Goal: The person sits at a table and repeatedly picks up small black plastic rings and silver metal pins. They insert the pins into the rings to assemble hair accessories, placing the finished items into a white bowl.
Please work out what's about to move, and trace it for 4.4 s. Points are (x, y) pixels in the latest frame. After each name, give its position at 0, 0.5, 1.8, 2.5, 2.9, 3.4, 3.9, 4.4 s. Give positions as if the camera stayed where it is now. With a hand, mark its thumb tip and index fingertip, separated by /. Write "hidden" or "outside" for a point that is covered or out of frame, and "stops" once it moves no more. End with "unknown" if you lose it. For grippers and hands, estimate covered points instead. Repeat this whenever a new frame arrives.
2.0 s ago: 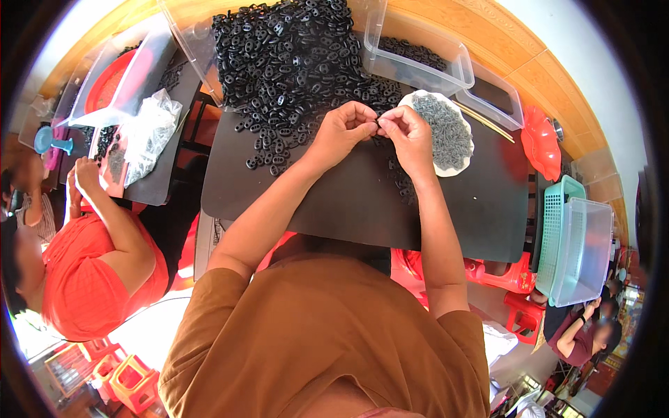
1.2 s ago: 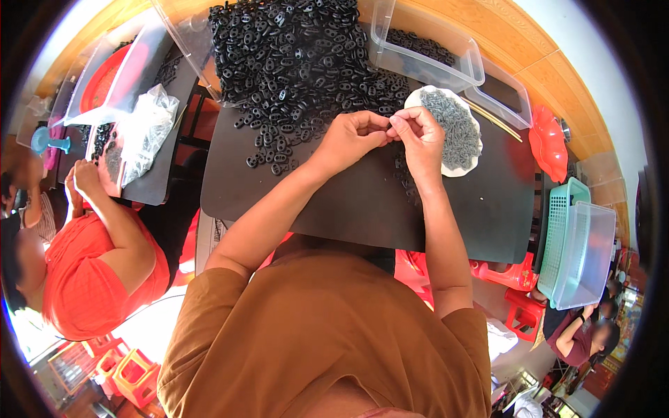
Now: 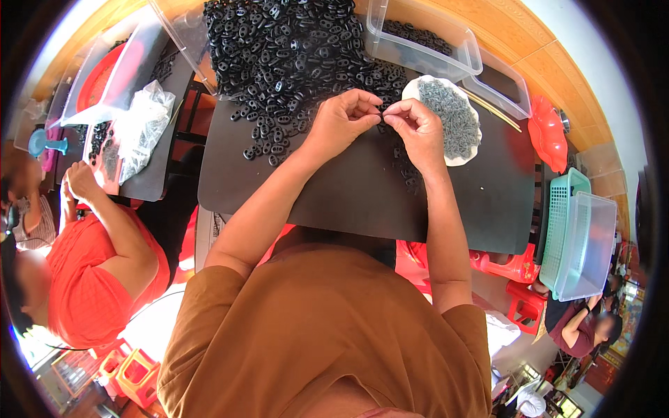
left hand: (374, 118)/(377, 105) (373, 119)/(375, 106) (378, 114)/(380, 105) (370, 110)/(374, 101) (375, 119)/(381, 110) (373, 109)/(377, 97) (379, 105)/(386, 95) (385, 109)/(390, 100)
right hand: (388, 117)/(389, 115) (386, 119)/(386, 114) (385, 111)/(388, 111) (406, 103)/(409, 100) (401, 106)/(402, 102) (399, 110)/(398, 105) stops

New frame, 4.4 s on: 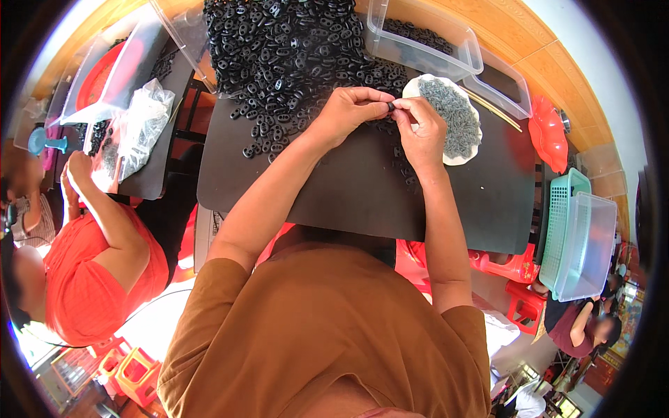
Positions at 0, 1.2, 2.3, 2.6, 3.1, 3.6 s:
small black plastic ring: (391, 107) (390, 100) (365, 120) (365, 125) stops
left hand: (385, 108)/(391, 99) (381, 100)/(382, 92) (357, 122)/(363, 111) (359, 126)/(365, 114) (359, 128)/(364, 118) (358, 129)/(362, 123)
right hand: (397, 109)/(397, 103) (393, 109)/(396, 102) (367, 126)/(372, 118) (365, 131)/(369, 122) (369, 132)/(371, 124) (369, 132)/(373, 128)

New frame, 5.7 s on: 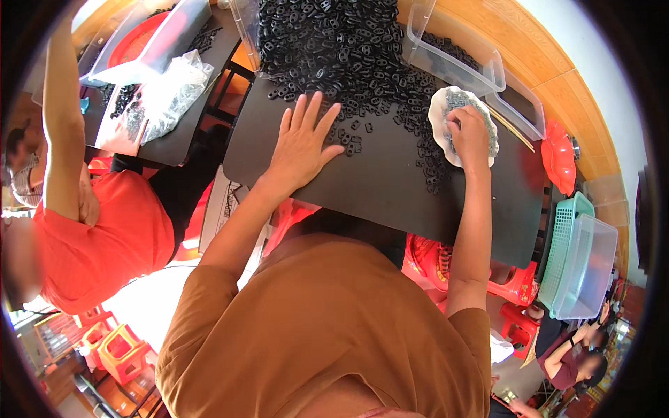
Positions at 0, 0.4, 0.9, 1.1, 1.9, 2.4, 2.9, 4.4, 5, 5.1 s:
small silver metal pin: hidden hidden hidden (458, 115) (432, 110) (423, 111) (427, 112) (419, 119) stops
left hand: (337, 147)/(336, 105) (347, 133)/(356, 110) (371, 127)/(372, 122) (371, 130)/(373, 124) (394, 125)/(396, 118) (419, 115)/(418, 108) (413, 111)/(413, 103) (411, 119)/(411, 113) stops
right hand: (453, 123)/(453, 118) (458, 118)/(456, 116) (459, 121)/(460, 114) (460, 122)/(462, 114) (433, 114)/(436, 112) (424, 111)/(427, 113) (428, 113)/(430, 112) (422, 123)/(422, 118) (420, 118)/(425, 124) (420, 119)/(425, 125)

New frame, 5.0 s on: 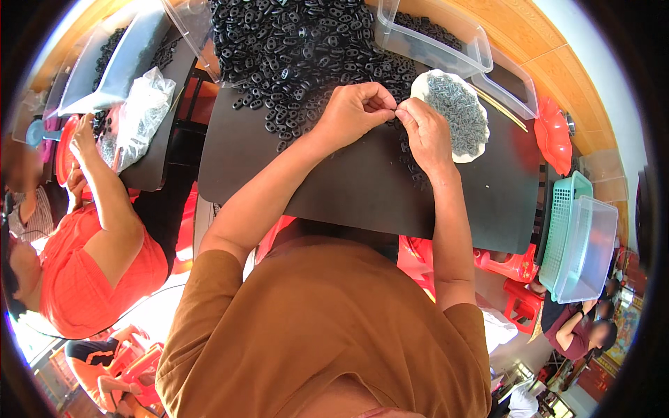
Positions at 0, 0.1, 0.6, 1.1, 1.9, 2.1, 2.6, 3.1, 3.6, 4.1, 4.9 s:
small black plastic ring: (396, 112) (395, 112) (394, 101) (396, 107) (397, 105) (368, 100) hidden hidden hidden hidden hidden
small black plastic ring: hidden hidden hidden hidden hidden hidden hidden (356, 80) (375, 101) (379, 106) (376, 111)
small silver metal pin: (399, 106) (399, 105) (400, 101) (398, 105) (398, 105) (397, 106) (382, 114) (384, 112) (383, 111) (381, 112) hidden
left hand: (390, 113)/(389, 107) (390, 114)/(389, 108) (389, 106)/(386, 98) (389, 110)/(388, 102) (392, 108)/(392, 102) (362, 100)/(364, 94) (347, 81)/(349, 72) (348, 85)/(352, 75) (367, 102)/(376, 89) (370, 108)/(376, 96) (370, 114)/(374, 106)
right hand: (399, 110)/(404, 115) (399, 111)/(404, 116) (406, 102)/(404, 94) (402, 106)/(402, 108) (397, 106)/(401, 107) (398, 107)/(400, 108) (384, 117)/(389, 116) (385, 116)/(386, 111) (385, 114)/(386, 111) (380, 117)/(386, 108) (376, 119)/(384, 111)

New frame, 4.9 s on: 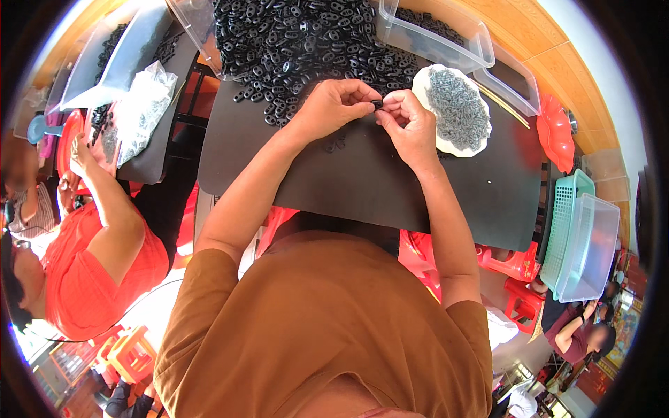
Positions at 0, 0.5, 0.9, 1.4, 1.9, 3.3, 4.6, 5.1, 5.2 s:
small black plastic ring: (377, 104) (377, 107) (374, 112) (375, 119) (375, 118) (377, 119) (378, 113) (370, 116) (369, 116)
left hand: (372, 108)/(375, 99) (370, 110)/(374, 105) (366, 112)/(369, 107) (368, 119)/(371, 115) (366, 118)/(370, 114) (368, 120)/(378, 107) (373, 116)/(378, 103) (363, 116)/(369, 109) (363, 117)/(369, 109)
right hand: (377, 112)/(385, 104) (375, 115)/(383, 106) (371, 119)/(376, 107) (377, 125)/(382, 115) (377, 124)/(381, 118) (381, 124)/(383, 117) (383, 118)/(381, 111) (374, 122)/(375, 114) (373, 122)/(374, 114)

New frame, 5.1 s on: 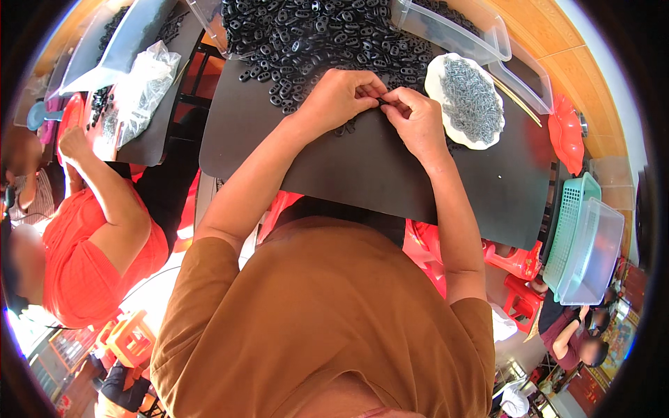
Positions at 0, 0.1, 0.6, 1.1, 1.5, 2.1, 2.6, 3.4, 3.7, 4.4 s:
small black plastic ring: (382, 100) (380, 100) (379, 101) (380, 104) (381, 105) (380, 105) (385, 100) (395, 94) (417, 78) hidden
left hand: (374, 101)/(381, 93) (374, 101)/(380, 93) (375, 103)/(382, 93) (375, 106)/(382, 98) (375, 107)/(383, 99) (377, 106)/(384, 99) (377, 103)/(384, 93) (385, 90)/(389, 88) (380, 83)/(384, 80) (350, 105)/(352, 95)
right hand: (385, 107)/(387, 99) (385, 107)/(386, 99) (385, 107)/(386, 102) (386, 109)/(386, 105) (387, 110)/(389, 107) (386, 111)/(387, 107) (386, 107)/(387, 99) (392, 101)/(395, 89) (415, 83)/(419, 73) (457, 71)/(460, 60)

